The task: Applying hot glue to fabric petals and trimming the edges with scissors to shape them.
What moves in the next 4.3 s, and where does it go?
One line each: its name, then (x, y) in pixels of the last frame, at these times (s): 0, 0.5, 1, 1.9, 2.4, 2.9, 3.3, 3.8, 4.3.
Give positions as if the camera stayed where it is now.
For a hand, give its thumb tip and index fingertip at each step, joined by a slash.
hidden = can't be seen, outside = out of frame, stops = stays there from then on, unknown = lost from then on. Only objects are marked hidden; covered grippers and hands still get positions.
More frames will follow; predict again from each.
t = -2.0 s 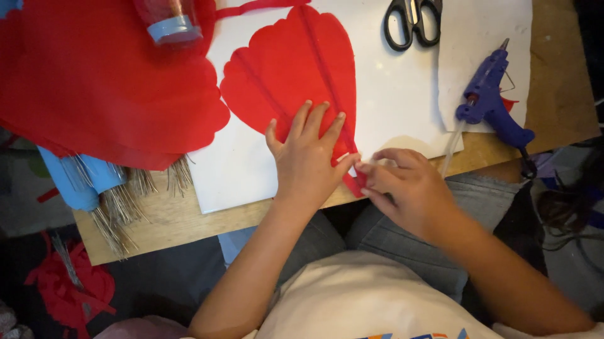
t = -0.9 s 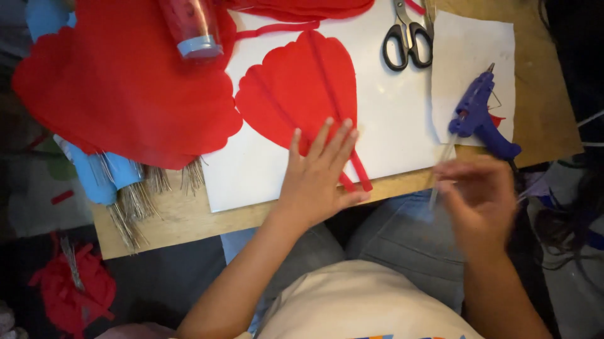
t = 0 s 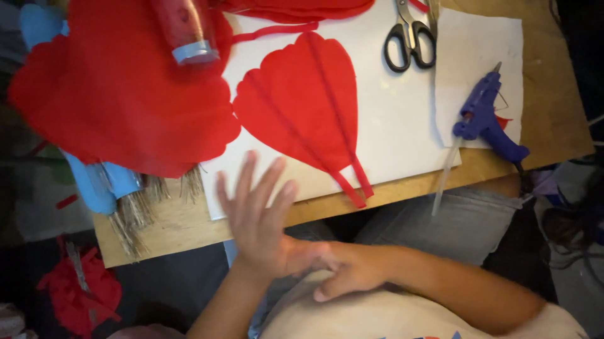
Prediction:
red scalloped fabric petal with wire ribs: (302, 102) (302, 102) (302, 102) (302, 102) (303, 130) (294, 195) (166, 301) (168, 310) (250, 254)
left hand: (333, 251)/(303, 188) (262, 219)/(255, 184) (292, 203)/(287, 196) (331, 214)/(319, 148) (346, 198)/(359, 171) (202, 279)/(238, 217) outside/(97, 276) (47, 337)/(87, 286) (162, 229)/(199, 205)
right hand: (316, 295)/(285, 267) (341, 286)/(277, 199) (322, 255)/(292, 202) (454, 147)/(460, 185) (465, 161)/(483, 193) (392, 146)/(393, 102) (324, 240)/(323, 162) (347, 254)/(342, 212) (285, 252)/(263, 216)

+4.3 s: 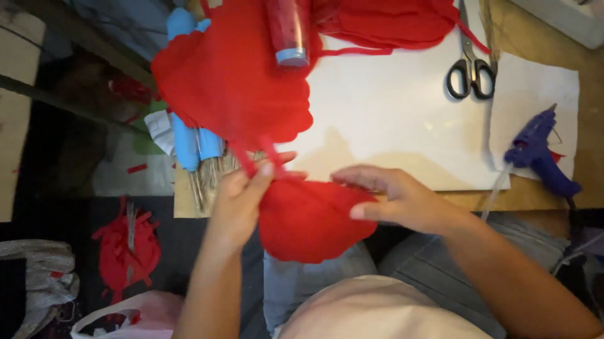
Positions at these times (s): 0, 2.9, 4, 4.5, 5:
red scalloped fabric petal with wire ribs: (311, 218) (274, 196) (346, 168) (347, 164) (352, 158)
black-handled scissors: (468, 53) (488, 89) (422, 150) (433, 151) (434, 169)
left hand: (267, 164)/(291, 158) (298, 164)/(301, 128) (372, 99)/(388, 65) (373, 125)/(372, 116) (382, 128)/(385, 133)
right hand: (353, 210)/(336, 182) (490, 101)/(487, 86) (395, 164)/(414, 148) (396, 162)/(419, 152) (407, 188)/(425, 172)

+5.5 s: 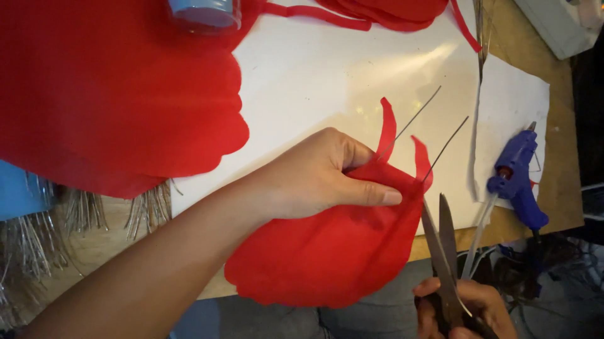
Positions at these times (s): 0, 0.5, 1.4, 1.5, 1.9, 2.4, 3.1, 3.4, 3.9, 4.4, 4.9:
red scalloped fabric petal with wire ribs: (335, 243) (334, 250) (346, 257) (345, 256) (347, 252) (345, 250) (347, 251) (348, 252) (348, 253) (347, 256) (350, 261)
black-handled scissors: (451, 292) (450, 296) (444, 291) (443, 294) (446, 293) (443, 284) (437, 281) (435, 281) (439, 282) (441, 285) (446, 297)
left hand: (398, 197)/(395, 202) (398, 200)/(410, 194) (408, 205)/(411, 197) (407, 205)/(412, 192) (408, 208)/(411, 190) (406, 203)/(409, 169) (400, 193)/(395, 185) (402, 195)/(397, 186) (402, 197)/(400, 185) (404, 203)/(402, 189) (403, 204)/(408, 189)
right hand: (458, 318)/(416, 287) (450, 323)/(419, 290) (443, 320)/(417, 296) (445, 322)/(414, 309) (449, 326)/(415, 295) (442, 317)/(408, 282) (423, 309)/(416, 323) (426, 310)/(403, 303) (422, 305)/(412, 316) (427, 313)/(422, 326) (443, 331)/(423, 331)

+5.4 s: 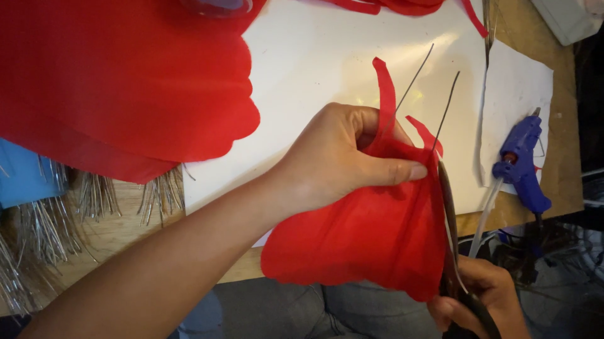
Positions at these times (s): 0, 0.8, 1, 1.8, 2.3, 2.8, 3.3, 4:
red scalloped fabric petal with wire ribs: (370, 228) (368, 230) (369, 228) (374, 264) (384, 263) (387, 258) (385, 248) (380, 248)
black-handled scissors: (454, 264) (455, 266) (454, 264) (456, 299) (460, 297) (473, 321) (469, 311) (463, 290)
left hand: (422, 172)/(419, 160) (423, 175)/(421, 163) (423, 173)/(418, 163) (424, 208)/(472, 185) (424, 212)/(455, 192) (427, 212)/(442, 197) (432, 200)/(436, 189) (430, 193)/(420, 183)
right hand: (436, 291)/(431, 301) (437, 293)/(432, 285) (431, 289)/(423, 273) (457, 316)/(429, 291) (446, 316)/(429, 311) (451, 316)/(431, 303) (441, 304)/(431, 300) (438, 311)/(431, 302)

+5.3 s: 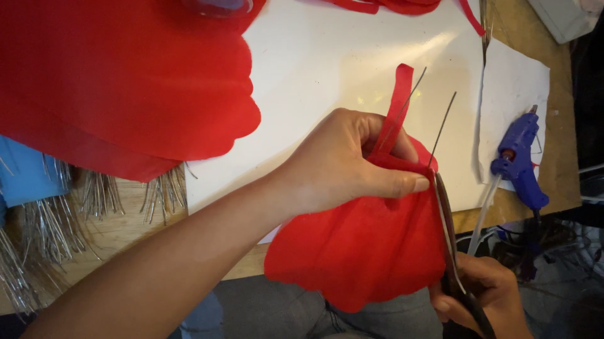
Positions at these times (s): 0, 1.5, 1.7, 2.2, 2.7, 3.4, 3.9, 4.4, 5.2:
red scalloped fabric petal with wire ribs: (368, 237) (375, 243) (374, 246) (374, 248) (388, 259) outside outside outside (407, 318)
black-handled scissors: (452, 266) (457, 274) (458, 272) (458, 271) (447, 268) (422, 276) (509, 336) (502, 334) (516, 280)
left hand: (427, 185)/(411, 180) (428, 187)/(420, 178) (429, 191)/(425, 180) (427, 188)/(423, 175) (401, 135)/(419, 161) (426, 294)/(417, 288) outside outside (427, 215)/(494, 164)
right hand: (431, 289)/(429, 293) (436, 291)/(422, 269) (438, 292)/(424, 274) (438, 291)/(425, 286) (435, 297)/(430, 287) (404, 317)/(419, 283) outside/(467, 317) outside/(506, 335) (510, 310)/(538, 279)

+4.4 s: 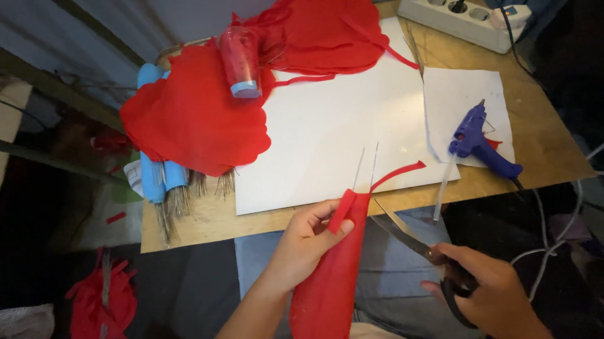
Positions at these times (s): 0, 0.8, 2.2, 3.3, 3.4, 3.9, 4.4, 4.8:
red scalloped fabric petal with wire ribs: (330, 268) (320, 212) (313, 170) (311, 170) (311, 170) (311, 166) (310, 163) (322, 164)
black-handled scissors: (436, 257) (444, 217) (404, 139) (388, 138) (388, 137) (388, 135) (390, 134) (424, 141)
small red fabric strip: hidden hidden hidden hidden hidden hidden (326, 101) (302, 80)
left hand: (351, 220)/(361, 210) (330, 161)/(350, 126) (332, 111)/(334, 109) (331, 111)/(336, 107) (332, 111)/(335, 107) (331, 109)/(332, 105) (329, 103)/(330, 100) (307, 86)/(308, 72)
right hand: (422, 289)/(434, 254) (451, 245)/(456, 211) (415, 150)/(413, 133) (401, 149)/(397, 133) (398, 148)/(396, 133) (402, 142)/(400, 131) (404, 140)/(403, 131) (427, 167)/(432, 142)

